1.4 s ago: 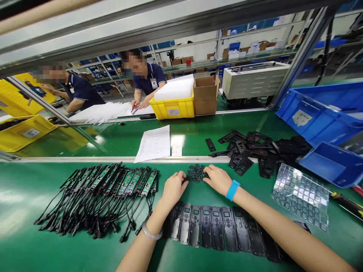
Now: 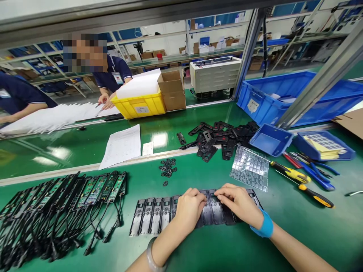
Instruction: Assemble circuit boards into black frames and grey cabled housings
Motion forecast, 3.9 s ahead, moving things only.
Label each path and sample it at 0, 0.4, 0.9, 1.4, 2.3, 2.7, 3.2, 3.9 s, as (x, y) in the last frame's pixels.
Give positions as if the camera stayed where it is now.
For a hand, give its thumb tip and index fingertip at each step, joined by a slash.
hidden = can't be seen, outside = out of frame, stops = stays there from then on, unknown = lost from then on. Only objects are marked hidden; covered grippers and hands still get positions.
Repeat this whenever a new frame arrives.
grey housing cover: (255, 201) (255, 201) hidden hidden hidden hidden hidden (261, 206)
left hand: (204, 202)/(205, 204) (170, 184)/(172, 179) (165, 186)/(164, 185) (188, 188)/(191, 187) (224, 203)/(226, 204) (165, 179)/(166, 174) (161, 172)/(164, 171) (244, 202)/(246, 204)
right hand: (219, 195)/(213, 197) (217, 199)/(214, 202) (190, 176)/(190, 180) (203, 173)/(199, 175) (234, 197)/(234, 203) (185, 170)/(182, 173) (190, 167)/(187, 167) (261, 197)/(258, 199)

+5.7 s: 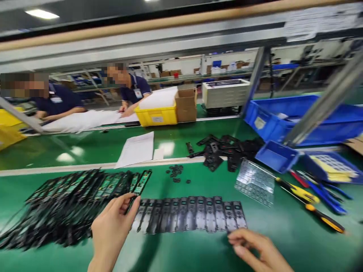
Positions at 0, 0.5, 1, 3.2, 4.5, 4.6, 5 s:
grey housing cover: (239, 216) (241, 222) (244, 227) (272, 219) stops
grey housing cover: (230, 216) (230, 216) (230, 216) (230, 216) (237, 230) (238, 230) (231, 225)
circuit board in cabled black frame: (141, 184) (277, 217) (251, 225) (273, 221) stops
circuit board in cabled black frame: (133, 184) (133, 184) (133, 184) (140, 177) (243, 229) (242, 230) (234, 223)
left hand: (142, 198)/(137, 195) (236, 207)/(240, 198) (244, 220)/(237, 202) (141, 186)/(139, 187) (232, 219)/(228, 204) (230, 219)/(226, 201) (224, 212)/(221, 200)
right hand: (234, 251)/(221, 232) (294, 226)/(267, 215) (263, 241)/(252, 214) (251, 240)/(242, 220) (247, 245)/(237, 219) (243, 244)/(235, 217) (238, 238)/(230, 216)

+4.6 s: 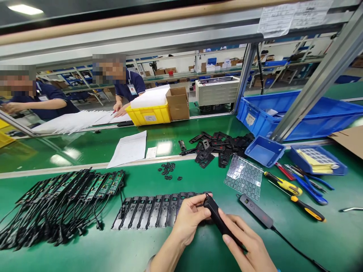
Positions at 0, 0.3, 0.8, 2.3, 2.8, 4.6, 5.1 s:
grey housing cover: (220, 222) (214, 218) (214, 216) (247, 214) stops
grey housing cover: (203, 205) (203, 205) (203, 205) (203, 205) (211, 206) hidden hidden
circuit board in cabled black frame: (223, 221) (217, 216) (215, 213) (247, 215) stops
circuit board in cabled black frame: (116, 183) (116, 183) (116, 183) (157, 185) (240, 212) hidden hidden
left hand: (212, 212)/(212, 196) (208, 205)/(207, 195) (207, 206)/(206, 195) (161, 209)/(157, 211) (205, 198)/(211, 186) unknown
right hand: (226, 234)/(219, 210) (222, 229)/(215, 209) (223, 224)/(219, 214) unknown

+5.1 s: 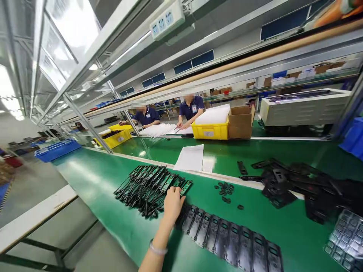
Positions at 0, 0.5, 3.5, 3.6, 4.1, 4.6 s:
grey housing cover: (260, 254) (260, 254) (260, 254) (261, 254) (263, 254) outside
circuit board in cabled black frame: (178, 186) (226, 208) outside stops
circuit board in cabled black frame: hidden hidden (199, 197) (252, 240) outside outside
left hand: (181, 196)/(181, 193) (213, 217)/(213, 213) (197, 208)/(194, 195) (230, 238)/(228, 219) (259, 247)/(263, 231) (254, 261)/(254, 243)

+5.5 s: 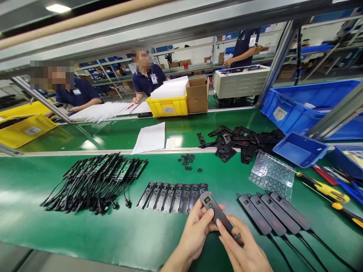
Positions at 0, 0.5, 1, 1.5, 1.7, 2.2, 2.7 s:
grey housing cover: (216, 212) (239, 211) stops
grey housing cover: (203, 190) (203, 190) (203, 190) (207, 200) (213, 216) (209, 216) (205, 223)
circuit board in cabled black frame: (216, 215) (239, 212) stops
circuit board in cabled black frame: hidden hidden (165, 179) (236, 214) (219, 211) (210, 214) (206, 220)
left hand: (213, 208)/(213, 196) (152, 187)/(152, 180) (161, 193)/(160, 191) (202, 192)/(209, 182) (207, 209)/(208, 195) (201, 209)/(202, 196) (195, 212)/(195, 201)

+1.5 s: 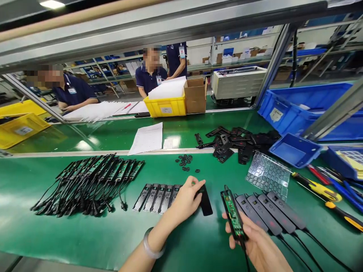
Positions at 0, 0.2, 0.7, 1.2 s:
grey housing cover: (205, 201) (210, 217) (206, 217) (202, 224)
circuit board in cabled black frame: (233, 215) (216, 212) (207, 215) (203, 221)
left hand: (200, 193)/(206, 182) (205, 210)/(205, 196) (199, 210)/(199, 197) (192, 214)/(192, 202)
right hand: (242, 217)/(224, 211) (223, 227)/(218, 204) (214, 233)/(203, 213) (216, 232)/(212, 225)

